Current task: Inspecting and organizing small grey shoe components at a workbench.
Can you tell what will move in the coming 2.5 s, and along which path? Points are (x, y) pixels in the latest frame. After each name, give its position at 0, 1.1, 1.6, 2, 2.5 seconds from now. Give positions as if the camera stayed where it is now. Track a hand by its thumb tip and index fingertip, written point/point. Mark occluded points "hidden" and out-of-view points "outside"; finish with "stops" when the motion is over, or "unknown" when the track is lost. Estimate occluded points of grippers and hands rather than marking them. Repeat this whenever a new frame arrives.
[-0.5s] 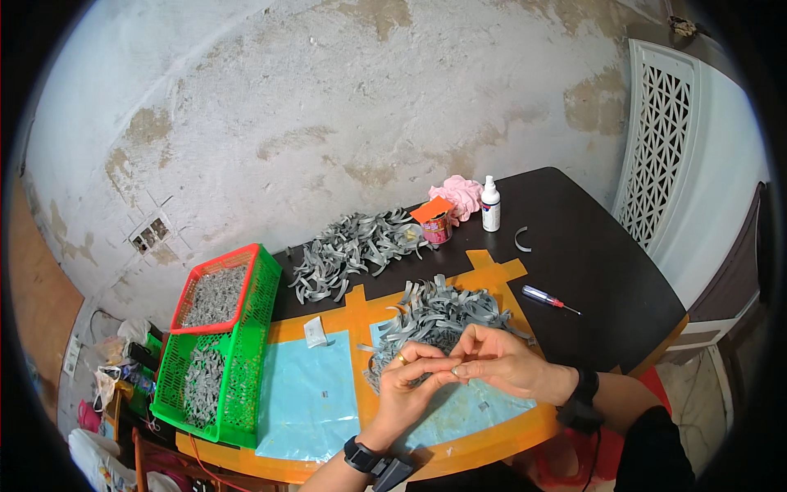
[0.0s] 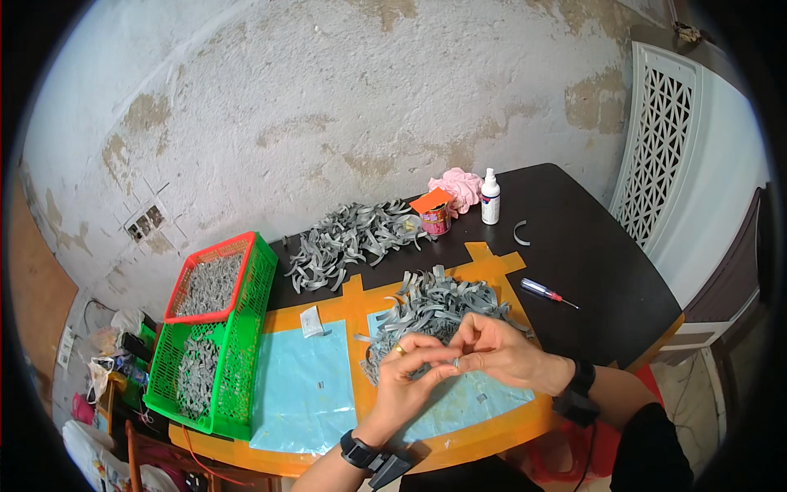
right hand: (464, 363)/(473, 342) (466, 368)/(462, 355) stops

